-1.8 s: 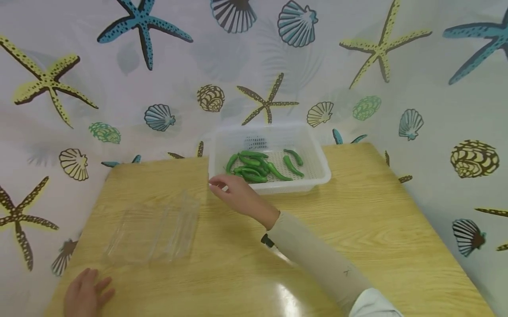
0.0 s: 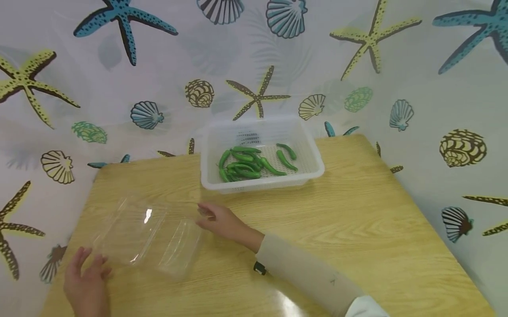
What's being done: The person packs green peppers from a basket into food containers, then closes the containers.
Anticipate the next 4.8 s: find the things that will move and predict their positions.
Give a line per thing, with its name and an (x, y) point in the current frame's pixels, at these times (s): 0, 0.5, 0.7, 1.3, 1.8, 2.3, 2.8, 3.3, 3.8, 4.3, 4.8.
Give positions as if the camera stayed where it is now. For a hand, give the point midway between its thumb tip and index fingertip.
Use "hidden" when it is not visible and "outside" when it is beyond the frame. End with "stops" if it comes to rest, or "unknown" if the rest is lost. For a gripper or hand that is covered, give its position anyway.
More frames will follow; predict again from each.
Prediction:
clear plastic clamshell container: (151, 238) (156, 239) (157, 239) (166, 244) (177, 250) (191, 252) (210, 252) (226, 244) (237, 235) (246, 233) (243, 234)
left hand: (99, 245) (103, 242) (104, 242) (120, 239) (129, 234) (146, 231) (170, 227) (195, 226) (208, 220) (220, 220) (222, 221)
right hand: (202, 210) (209, 222) (210, 224) (213, 225) (212, 219) (209, 219) (226, 216) (243, 211) (254, 207) (264, 205) (258, 204)

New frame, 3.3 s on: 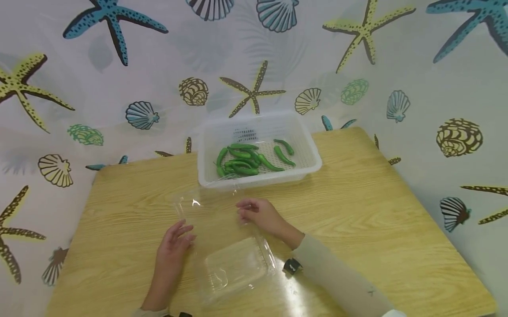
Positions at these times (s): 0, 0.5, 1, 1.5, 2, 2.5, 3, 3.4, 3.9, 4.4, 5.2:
clear plastic clamshell container: (225, 241) (235, 232) (244, 230) (241, 231) (234, 228) stops
left hand: (193, 224) (206, 218) (218, 218) (220, 219) (216, 219) stops
right hand: (241, 208) (252, 204) (261, 201) (256, 200) (261, 190) (273, 159) (276, 150) (280, 155) (279, 158) (280, 155) (276, 159)

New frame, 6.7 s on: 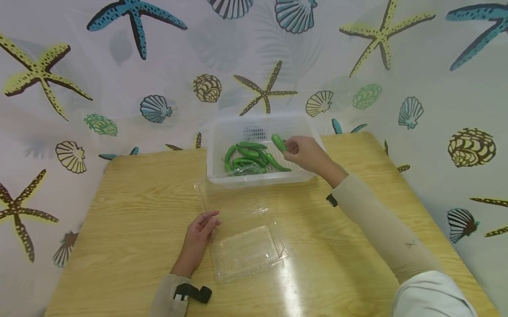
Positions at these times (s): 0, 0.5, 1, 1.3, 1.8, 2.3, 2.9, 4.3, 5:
green pepper: (281, 145) (266, 165) (250, 208) (245, 224) (239, 239) (236, 244) (233, 241) (237, 239) (237, 239)
right hand: (284, 151) (271, 172) (257, 209) (253, 224) (248, 237) (244, 238) (242, 234) (239, 232) (258, 167)

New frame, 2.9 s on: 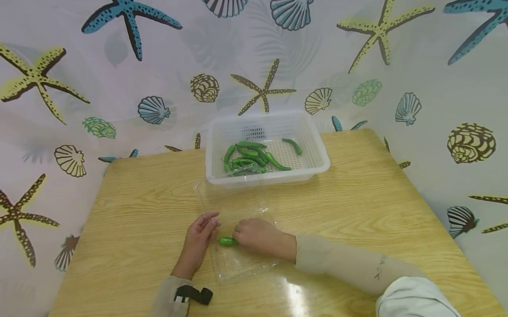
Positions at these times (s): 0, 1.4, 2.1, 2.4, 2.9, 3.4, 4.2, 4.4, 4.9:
right hand: (242, 234) (239, 232) (257, 167) (265, 154) (268, 152) (268, 154) (271, 163) stops

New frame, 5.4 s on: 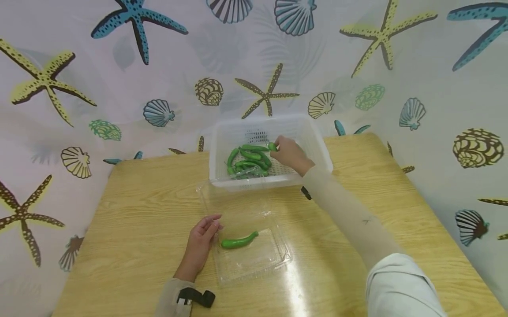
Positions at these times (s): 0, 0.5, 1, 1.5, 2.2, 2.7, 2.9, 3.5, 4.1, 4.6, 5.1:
green pepper: (275, 148) (270, 155) (256, 188) (248, 224) (246, 247) (242, 251) (243, 251) (243, 249) (250, 245) stops
right hand: (274, 151) (270, 157) (255, 186) (250, 223) (248, 244) (244, 247) (245, 247) (245, 246) (245, 223) (254, 186) (265, 163)

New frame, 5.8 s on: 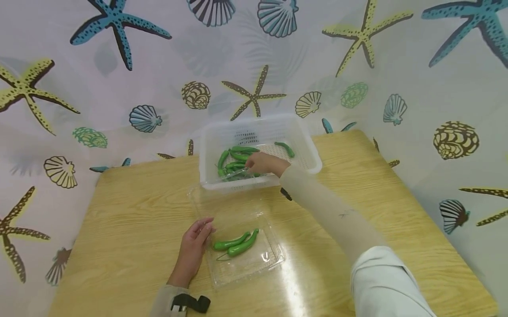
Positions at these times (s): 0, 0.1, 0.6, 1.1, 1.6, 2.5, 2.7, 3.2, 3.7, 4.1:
pair of green peppers: (244, 170) (244, 170) (244, 169) (245, 166) (251, 161) (248, 156) (247, 157) (243, 174) (231, 218) (224, 239)
right hand: (248, 169) (248, 169) (247, 172) (247, 169) (253, 157) (249, 152) (248, 152) (246, 168) (235, 210) (231, 232)

